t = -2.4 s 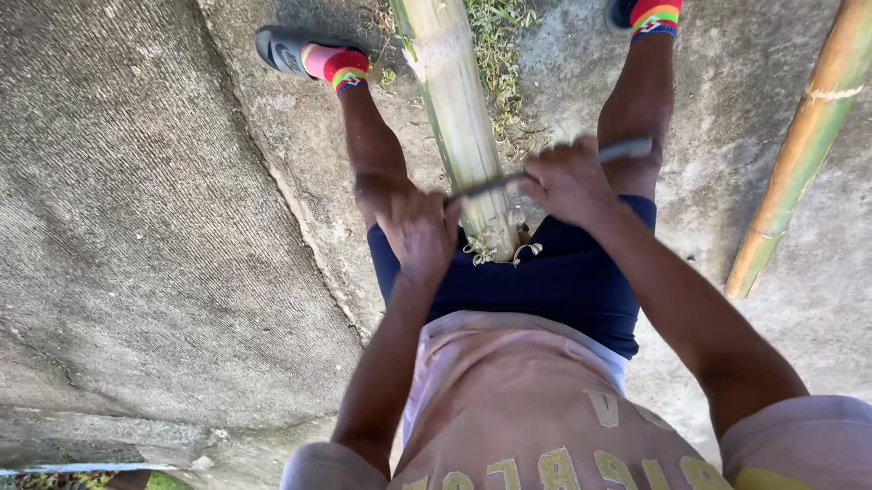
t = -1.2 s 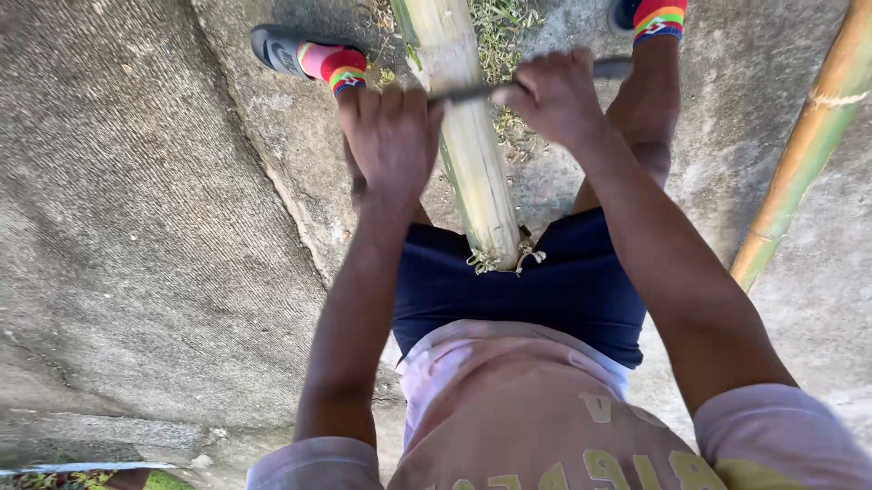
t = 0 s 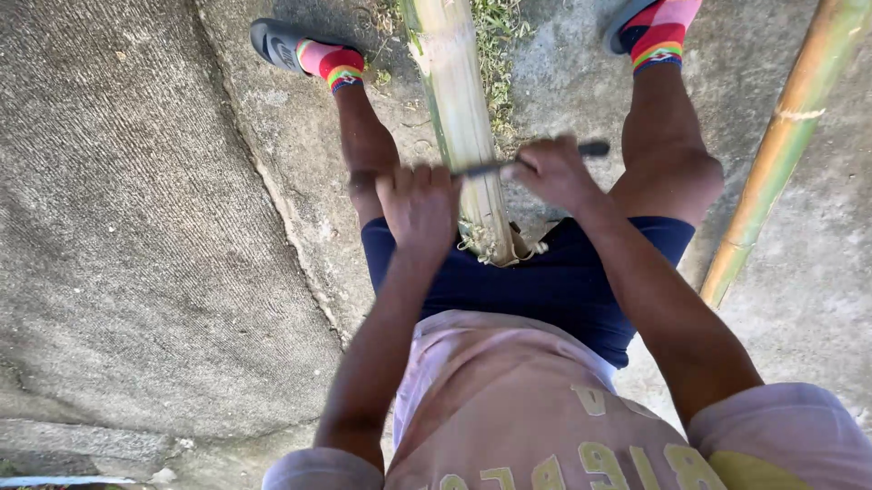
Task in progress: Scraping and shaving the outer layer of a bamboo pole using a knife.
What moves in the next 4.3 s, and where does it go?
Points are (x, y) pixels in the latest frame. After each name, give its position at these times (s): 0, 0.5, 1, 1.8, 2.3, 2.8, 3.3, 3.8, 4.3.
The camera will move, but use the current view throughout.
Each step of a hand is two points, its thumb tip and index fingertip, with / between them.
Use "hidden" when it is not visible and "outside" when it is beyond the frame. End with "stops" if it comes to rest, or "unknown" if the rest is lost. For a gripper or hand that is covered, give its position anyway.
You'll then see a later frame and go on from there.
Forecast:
long knife with dark handle: (493, 166) (469, 86) (505, 204) (474, 52) (504, 212) (466, 63) (472, 126) (493, 204) (469, 74)
left hand: (460, 183)/(440, 181) (431, 98)/(401, 97) (467, 219)/(446, 223) (430, 60)/(398, 49) (463, 228)/(443, 232) (432, 69)/(407, 69) (446, 137)/(422, 141) (467, 222)/(443, 225) (443, 83)/(417, 80)
right hand: (501, 174)/(537, 178) (475, 98)/(513, 95) (508, 209)/(532, 206) (483, 61)/(506, 47) (509, 217)/(526, 210) (478, 70)/(497, 69) (480, 130)/(499, 130) (502, 206)/(513, 200) (479, 79)/(497, 74)

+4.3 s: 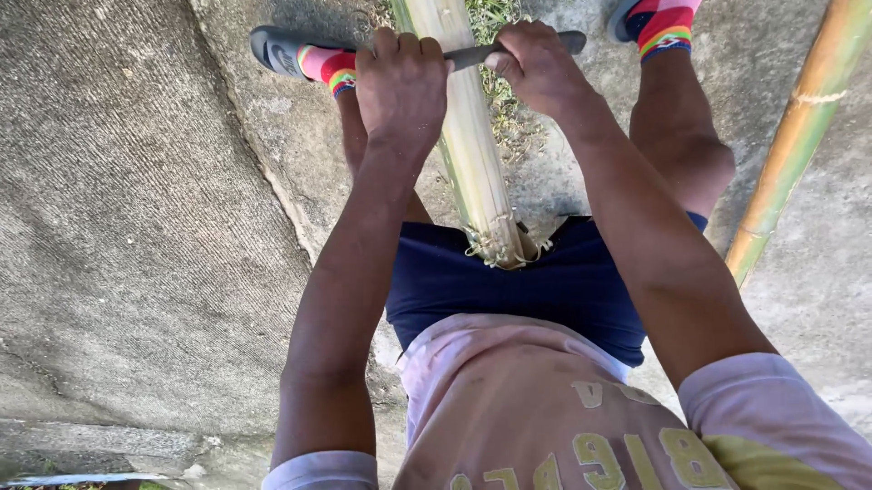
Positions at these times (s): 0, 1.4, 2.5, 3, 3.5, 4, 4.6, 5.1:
long knife with dark handle: (474, 56) (495, 76) (494, 60) (505, 126) (519, 204) (524, 76) (559, 187) (558, 163)
left hand: (449, 65)/(423, 62) (463, 89)/(435, 86) (463, 60)/(448, 66) (472, 128)/(465, 128) (492, 219)/(468, 216) (475, 96)/(446, 93) (509, 199)/(488, 191) (502, 175)/(479, 169)
right hand: (485, 61)/(503, 57) (508, 78)/(530, 71) (507, 67)/(526, 59) (516, 130)/(527, 126) (533, 204)/(546, 196) (527, 84)/(557, 72) (568, 191)/(585, 185) (552, 170)/(582, 161)

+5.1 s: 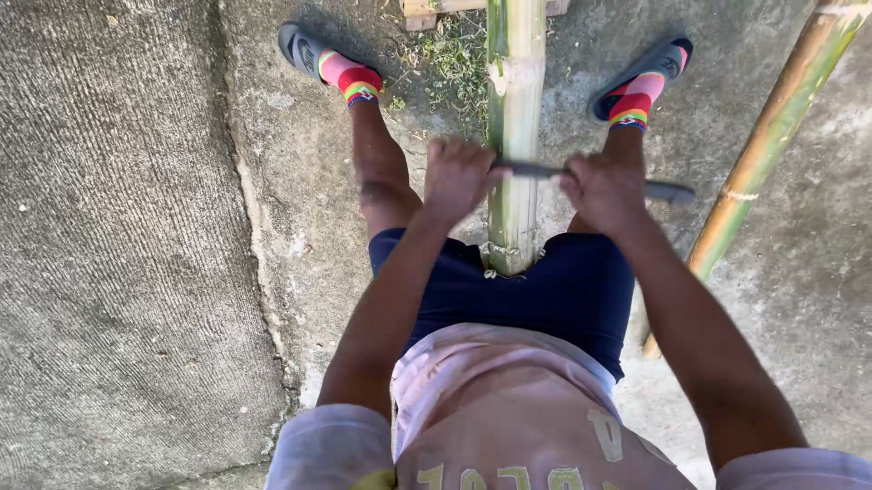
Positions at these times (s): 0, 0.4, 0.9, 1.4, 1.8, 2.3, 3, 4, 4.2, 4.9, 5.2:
long knife with dark handle: (559, 173) (561, 95) (560, 136) (559, 133) (549, 238) (551, 157) outside (541, 196) (546, 170) (541, 151) (551, 34)
left hand: (509, 175)/(486, 167) (508, 93)/(488, 70) (506, 136)/(481, 129) (505, 131)/(483, 121) (502, 237)/(480, 228) (503, 151)/(477, 141) outside (528, 180)/(492, 145) (535, 131)/(483, 104) (493, 149)/(459, 136) (504, 42)/outside
right hand: (552, 178)/(575, 177) (555, 101)/(585, 101) (549, 144)/(579, 144) (551, 139)/(577, 137) (545, 245)/(561, 245) (542, 162)/(564, 163) outside/(566, 3) (536, 203)/(548, 201) (530, 181)/(550, 178) (533, 154)/(551, 154) (544, 48)/(567, 59)

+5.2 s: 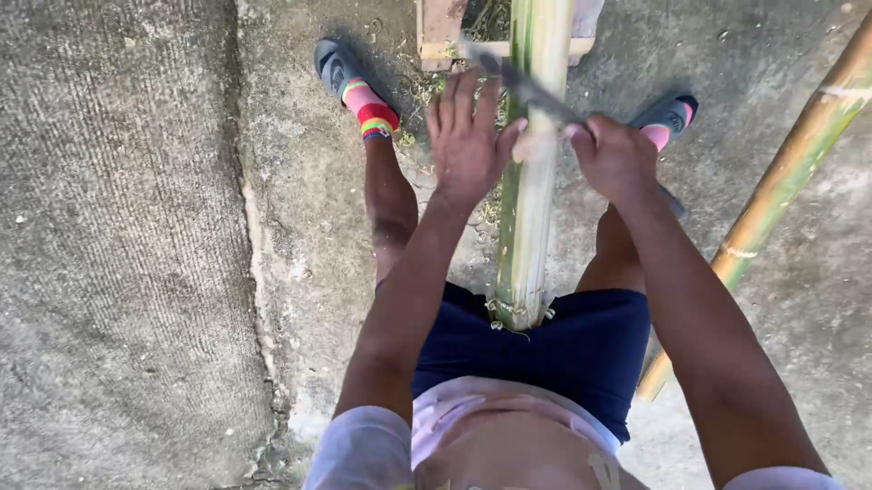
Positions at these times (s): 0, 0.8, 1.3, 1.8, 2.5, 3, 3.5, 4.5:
long knife with dark handle: (570, 120) (548, 122) (558, 107) (564, 129) (565, 138) outside (575, 28) (584, 9)
partly shaved green bamboo pole: (531, 157) (521, 160) (523, 163) (522, 176) (517, 148) stops
left hand: (526, 127)/(499, 81) (543, 183)/(493, 149) (483, 202)/(529, 215) (483, 222)/(503, 240) (515, 131)/(500, 88) unknown
right hand: (563, 133)/(583, 141) (524, 124)/(554, 108) (524, 134)/(558, 108) (553, 149)/(561, 141) (562, 143)/(574, 143) outside (559, 39)/(590, 40) (573, 28)/(613, 35)

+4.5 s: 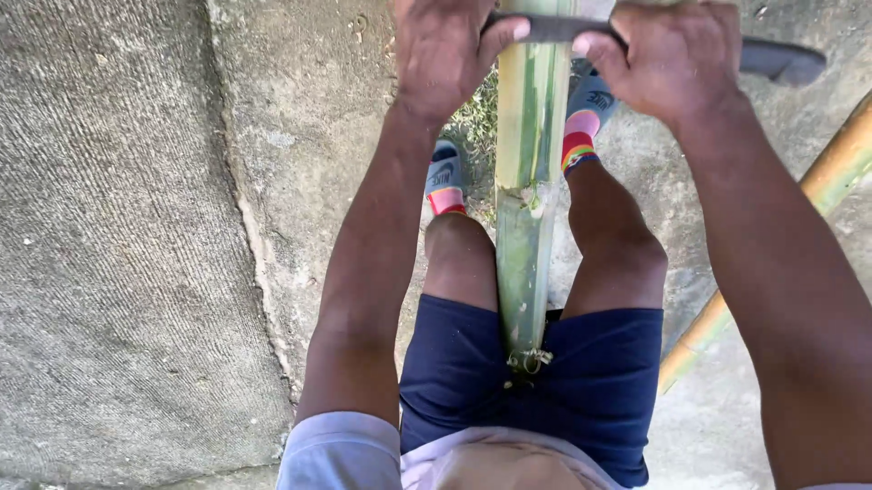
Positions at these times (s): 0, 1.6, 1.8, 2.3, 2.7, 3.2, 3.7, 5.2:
long knife with dark handle: (593, 31) (569, 17) (567, 82) (582, 4) (570, 92) (559, 182) (565, 12) (565, 58)
right hand: (581, 51)/(628, 54) (568, 35)/(599, 27) (558, 103)/(607, 110) (579, 30)/(622, 40) unknown

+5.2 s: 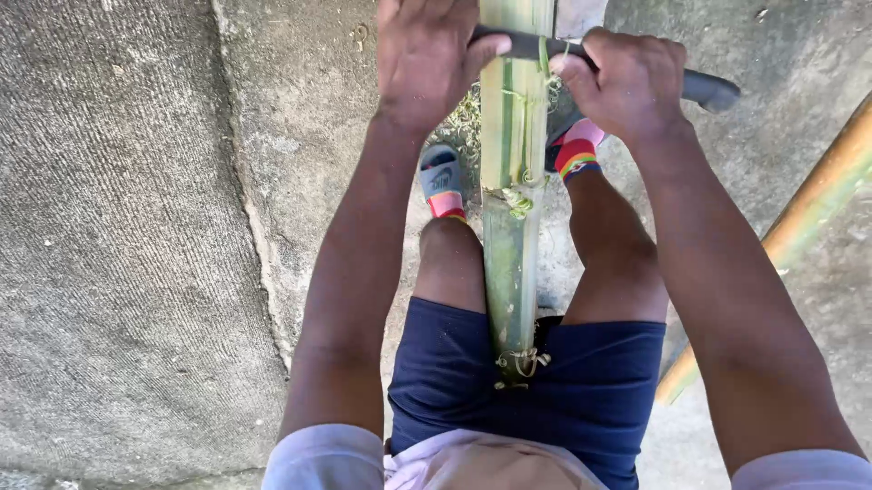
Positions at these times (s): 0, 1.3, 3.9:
long knife with dark handle: (561, 50) (566, 22) (568, 12)
left hand: (509, 47)/(470, 29) (491, 29)/(461, 27) (498, 9)/outside
right hand: (562, 71)/(602, 81) (585, 38)/(608, 32) (568, 32)/(607, 13)

